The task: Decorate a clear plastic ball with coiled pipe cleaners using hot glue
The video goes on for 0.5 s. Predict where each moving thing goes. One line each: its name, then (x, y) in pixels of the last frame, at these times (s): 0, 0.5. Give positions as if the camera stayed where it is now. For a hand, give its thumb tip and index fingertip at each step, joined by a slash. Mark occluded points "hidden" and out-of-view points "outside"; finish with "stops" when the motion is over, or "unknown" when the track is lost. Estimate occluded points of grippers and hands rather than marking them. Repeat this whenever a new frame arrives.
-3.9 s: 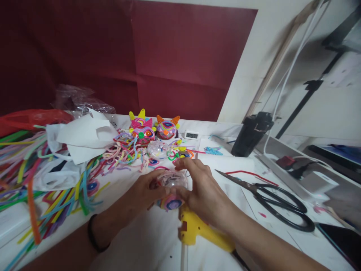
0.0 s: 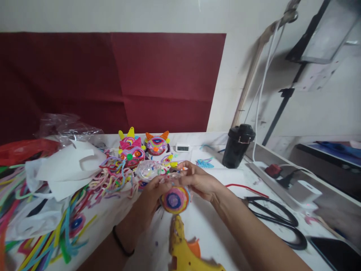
right hand: (173, 169)/(171, 168) (173, 192)/(177, 174)

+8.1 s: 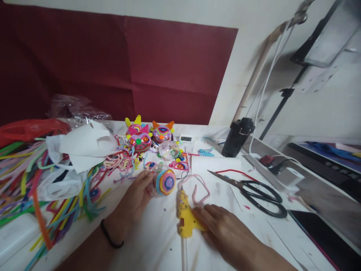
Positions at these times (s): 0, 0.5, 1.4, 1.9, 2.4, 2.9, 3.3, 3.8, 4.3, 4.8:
yellow hot glue gun: (188, 218) (188, 218) (188, 218) (188, 218) (188, 218) (187, 220) (201, 212) (198, 194) (197, 189) (197, 195)
left hand: (160, 172)/(154, 177) (158, 175)/(156, 172) (161, 181)/(160, 172) (161, 181)/(159, 173) (163, 182)/(156, 174) (164, 182)/(159, 168) (164, 186)/(159, 169) (164, 188)/(161, 169) stops
right hand: (208, 230)/(190, 215) (202, 225)/(191, 204) (170, 204)/(163, 190) (173, 207)/(163, 190) (175, 177)/(168, 176) (199, 226)/(190, 224) (212, 219)/(209, 209) (206, 201)/(206, 191) (206, 199)/(206, 187) (211, 204)/(210, 191)

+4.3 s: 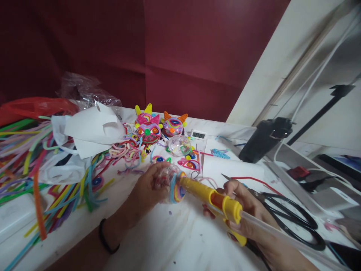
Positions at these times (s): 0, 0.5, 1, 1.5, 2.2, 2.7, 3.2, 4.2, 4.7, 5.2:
yellow hot glue gun: (217, 201) (216, 208) (217, 202) (217, 208) (217, 207) (217, 203) (218, 208) (205, 243) (205, 259) hidden
right hand: (232, 220)/(227, 198) (239, 228)/(231, 204) (237, 224)/(233, 199) (235, 228)/(235, 204) (237, 229)/(237, 204) (243, 224)/(239, 200) (238, 231)/(240, 206) (212, 264)/(212, 247) (180, 203)/(171, 185) (185, 201)/(175, 185)

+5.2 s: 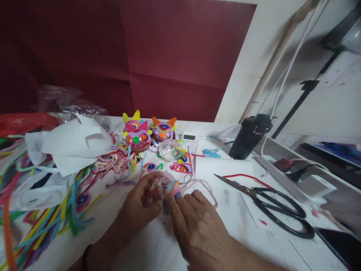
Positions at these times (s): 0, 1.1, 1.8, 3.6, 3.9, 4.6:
clear plastic ball with coiled pipe cleaners: (166, 192) (166, 191) (166, 192) (166, 201) stops
left hand: (163, 199)/(161, 175) (168, 197)/(158, 170) (170, 200)/(157, 168) (162, 214)/(162, 174) stops
right hand: (176, 210)/(164, 194) (172, 230)/(159, 193) (167, 220)/(158, 192) (173, 217)/(162, 206) (174, 216)/(160, 207) unknown

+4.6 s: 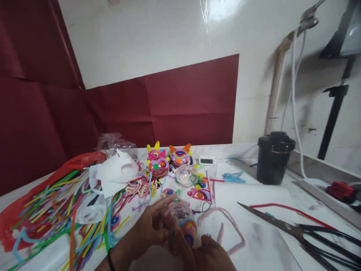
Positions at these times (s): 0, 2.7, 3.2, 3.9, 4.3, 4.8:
clear plastic ball with coiled pipe cleaners: (180, 223) (180, 225) (180, 225) (180, 228) (179, 227) (176, 229)
pale pink pipe cleaner: (225, 213) (225, 213) (225, 213) (225, 213) (225, 213) (206, 206)
left hand: (176, 236)/(177, 196) (177, 236)/(177, 198) (173, 233)/(178, 200) (172, 227)/(178, 202) (173, 223)/(177, 197) (177, 218)/(180, 207)

